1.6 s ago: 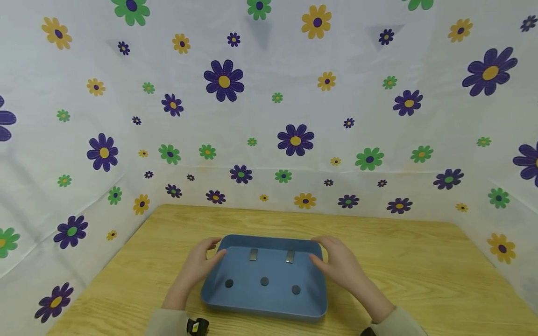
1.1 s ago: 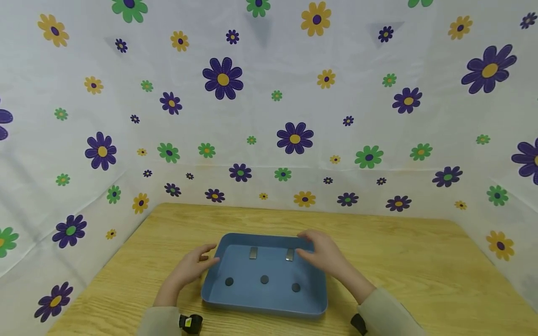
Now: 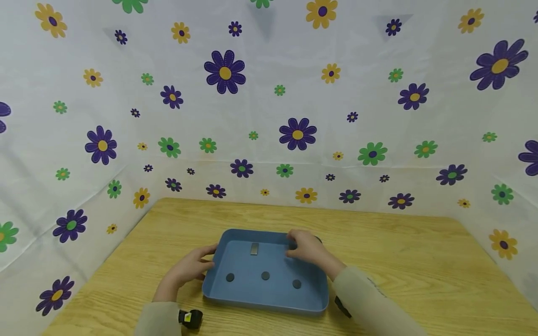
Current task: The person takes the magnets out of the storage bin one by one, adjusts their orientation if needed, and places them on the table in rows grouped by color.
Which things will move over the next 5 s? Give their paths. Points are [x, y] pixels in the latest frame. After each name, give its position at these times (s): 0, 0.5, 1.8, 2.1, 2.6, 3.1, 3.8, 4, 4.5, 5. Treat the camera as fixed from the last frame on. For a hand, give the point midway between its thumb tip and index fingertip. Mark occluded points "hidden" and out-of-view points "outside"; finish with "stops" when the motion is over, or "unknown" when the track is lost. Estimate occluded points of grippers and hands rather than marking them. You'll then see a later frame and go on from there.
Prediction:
right hand: [287, 244] [287, 249] [291, 256] [291, 258] [292, 259] [291, 256] [290, 253] [286, 252] [289, 257] [290, 255]

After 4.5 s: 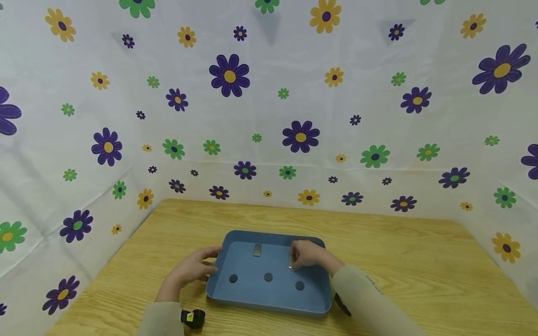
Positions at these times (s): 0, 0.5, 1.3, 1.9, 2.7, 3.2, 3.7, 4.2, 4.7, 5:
silver rectangular magnet: [293, 260] [293, 259] [293, 251] [316, 242] [376, 250] [398, 260] [401, 263] stops
right hand: [292, 259] [293, 257] [294, 249] [315, 240] [373, 248] [395, 256] [399, 260] stops

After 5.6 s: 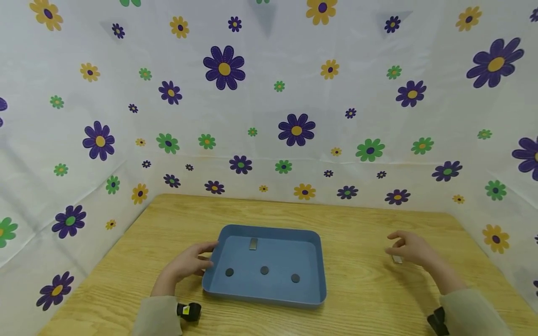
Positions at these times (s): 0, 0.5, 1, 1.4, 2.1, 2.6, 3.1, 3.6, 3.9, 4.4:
right hand: [384, 242] [357, 241] [326, 235] [308, 231] [283, 223] [272, 223] [267, 226] [265, 230] [260, 232] [254, 237]

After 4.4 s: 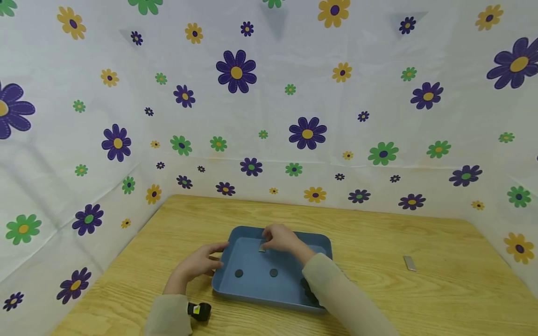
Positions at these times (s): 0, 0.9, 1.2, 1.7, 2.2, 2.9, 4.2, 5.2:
silver rectangular magnet: [262, 247] [264, 250] [265, 253] [265, 254] [266, 252] [268, 251] [272, 237] [322, 231]
right hand: [264, 239] [264, 249] [265, 252] [266, 252] [266, 250] [270, 248] [274, 235] [324, 229]

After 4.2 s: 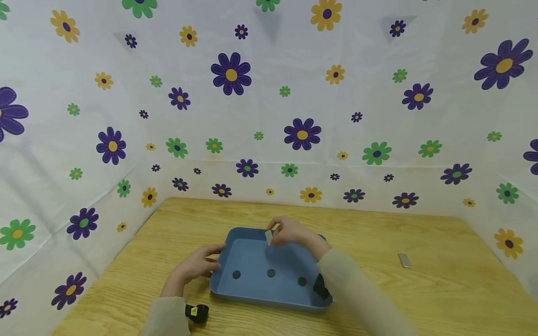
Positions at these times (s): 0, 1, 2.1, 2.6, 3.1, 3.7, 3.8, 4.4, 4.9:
silver rectangular magnet: [269, 237] [318, 231] [367, 246] [371, 254] stops
right hand: [271, 235] [320, 228] [367, 245] [372, 252] [371, 254] [370, 253] [370, 254] [371, 238] [363, 237]

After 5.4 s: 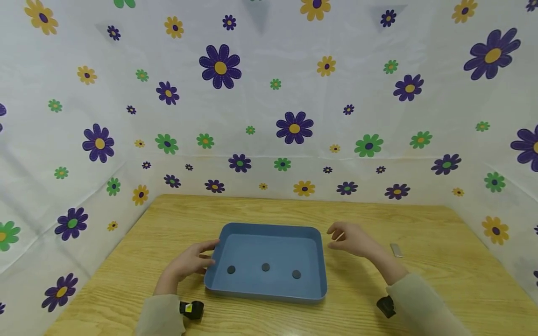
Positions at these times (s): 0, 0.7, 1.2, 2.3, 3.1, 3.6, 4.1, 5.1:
dark round magnet: [296, 274] [296, 274] [296, 274] [296, 272] [294, 271] [302, 253] [321, 252] [346, 264]
right hand: [327, 238] [298, 251] [295, 260] [296, 272] [295, 268] [302, 250] [321, 249] [345, 259]

